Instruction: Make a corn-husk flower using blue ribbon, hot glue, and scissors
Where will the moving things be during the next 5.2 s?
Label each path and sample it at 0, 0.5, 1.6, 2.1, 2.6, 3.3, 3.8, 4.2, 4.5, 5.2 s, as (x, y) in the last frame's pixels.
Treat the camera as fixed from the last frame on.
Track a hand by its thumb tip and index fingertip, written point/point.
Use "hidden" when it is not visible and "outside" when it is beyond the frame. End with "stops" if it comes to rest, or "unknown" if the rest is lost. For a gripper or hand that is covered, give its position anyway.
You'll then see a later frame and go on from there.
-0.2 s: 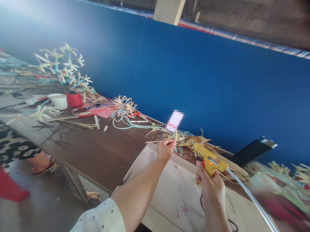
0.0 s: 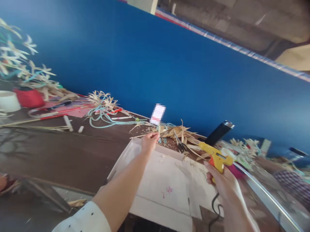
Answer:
yellow hot glue gun: (216, 157) (221, 177) (219, 178) stops
left hand: (160, 134)/(160, 134) (159, 135)/(159, 135) (159, 135)/(160, 134) (160, 136)/(160, 136) (161, 137)/(162, 137) (161, 138)/(162, 138) stops
right hand: (203, 162)/(209, 165) (213, 181)/(217, 184) (166, 133)/(166, 134) (163, 136)/(163, 135) stops

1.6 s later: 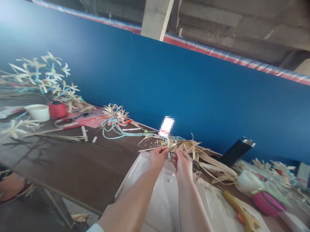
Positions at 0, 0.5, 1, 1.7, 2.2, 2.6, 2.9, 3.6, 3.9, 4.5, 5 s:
left hand: (168, 149)/(168, 149) (169, 151)/(169, 151) (170, 153)/(170, 152) (170, 153)/(171, 153) (170, 154)/(171, 153) (169, 153)/(170, 154) (169, 154)/(171, 154) (169, 155)/(172, 155) (169, 152)/(170, 152) (169, 150)/(168, 150) (170, 150)/(170, 149)
right hand: (175, 148)/(176, 149) (172, 151)/(172, 150) (172, 151)/(172, 151) (173, 152)/(173, 152) (173, 152)/(172, 153) (172, 152)/(172, 153) (172, 152)/(172, 153) (172, 152)/(171, 153) (173, 151)/(174, 151) (169, 153)/(168, 153) (169, 154)/(168, 153)

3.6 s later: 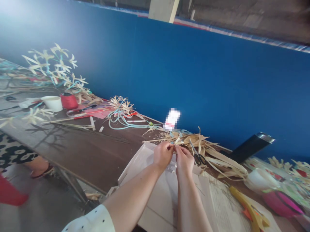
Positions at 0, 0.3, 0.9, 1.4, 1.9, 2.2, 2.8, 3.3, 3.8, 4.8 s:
small corn-husk flower: (177, 142) (175, 140) (174, 138) (174, 138) (175, 137) (175, 138) (174, 137) (174, 137) (174, 137) (169, 136)
left hand: (173, 147)/(176, 147) (172, 144)/(174, 144) (173, 142)/(172, 142) (173, 142)/(174, 141) (173, 141)/(174, 141) (166, 137)/(168, 136) (174, 142)/(173, 141) (173, 142)/(174, 141) (173, 142)/(173, 142) (167, 138)/(168, 138)
right hand: (176, 144)/(175, 145) (177, 143)/(178, 144) (172, 145)/(171, 145) (173, 145)/(172, 145) (174, 145)/(174, 145) (174, 144)/(174, 144) (173, 144)/(172, 145) (172, 145)/(171, 145) (172, 145)/(171, 145) (197, 141)/(197, 140)

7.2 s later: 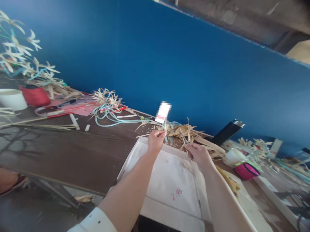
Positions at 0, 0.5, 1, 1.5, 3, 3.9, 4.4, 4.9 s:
small corn-husk flower: (166, 129) (174, 132) (172, 130) (175, 133) stops
left hand: (166, 132)/(166, 132) (176, 136)/(174, 137) (172, 135)/(172, 137) (175, 138)/(174, 139) stops
right hand: (185, 144)/(185, 147) (182, 134)/(182, 135) (185, 138)/(184, 135) (177, 138)/(176, 139) (179, 138)/(179, 138) stops

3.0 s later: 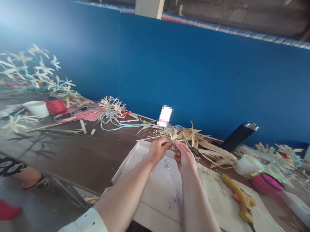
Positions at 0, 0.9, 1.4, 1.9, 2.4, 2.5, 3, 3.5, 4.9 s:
right hand: (176, 142)/(177, 143) (177, 142)/(178, 143) (177, 142)/(178, 143) (177, 142)/(177, 144) (177, 142)/(177, 143) (177, 142)/(177, 143) (177, 143)/(178, 141) (211, 143)/(211, 137) (172, 140)/(172, 142)

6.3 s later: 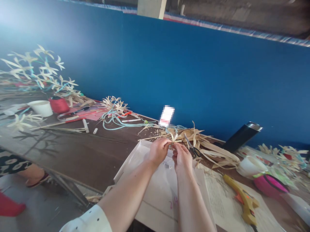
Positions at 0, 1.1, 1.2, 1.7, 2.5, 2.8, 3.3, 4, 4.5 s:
small corn-husk flower: (173, 137) (171, 138) (171, 138) (172, 138) (171, 137) (171, 137) (170, 136) (168, 133) (172, 133)
left hand: (170, 142)/(173, 144) (168, 143)/(169, 147) (169, 143)/(169, 147) (169, 144)/(169, 148) (167, 142)/(169, 143) (168, 143)/(169, 145) (167, 143)/(169, 145) (168, 138)/(169, 138) (168, 137)/(170, 136)
right hand: (174, 142)/(175, 145) (172, 143)/(173, 144) (172, 143)/(172, 144) (171, 142)/(172, 143) (171, 141)/(171, 141) (171, 141)/(171, 141) (170, 141)/(170, 141) (168, 143)/(168, 143) (171, 142)/(172, 143)

